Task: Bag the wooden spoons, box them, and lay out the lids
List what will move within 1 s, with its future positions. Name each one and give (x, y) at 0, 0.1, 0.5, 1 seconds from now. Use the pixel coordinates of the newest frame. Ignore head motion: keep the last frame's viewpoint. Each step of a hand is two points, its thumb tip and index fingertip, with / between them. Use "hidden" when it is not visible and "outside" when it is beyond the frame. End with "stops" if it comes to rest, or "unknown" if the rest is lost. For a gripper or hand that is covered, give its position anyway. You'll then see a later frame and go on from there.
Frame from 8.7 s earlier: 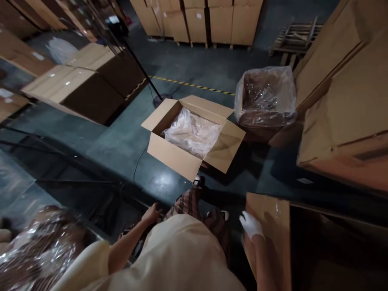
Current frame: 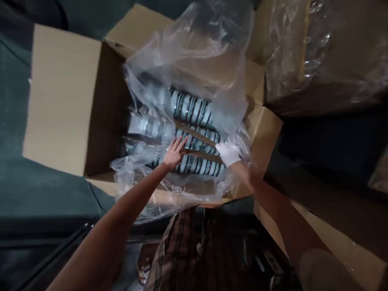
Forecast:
long cardboard divider strip: hidden (191, 156) outside outside
left hand: (182, 152)/(187, 152) (180, 158)/(184, 157) (196, 290)/outside outside

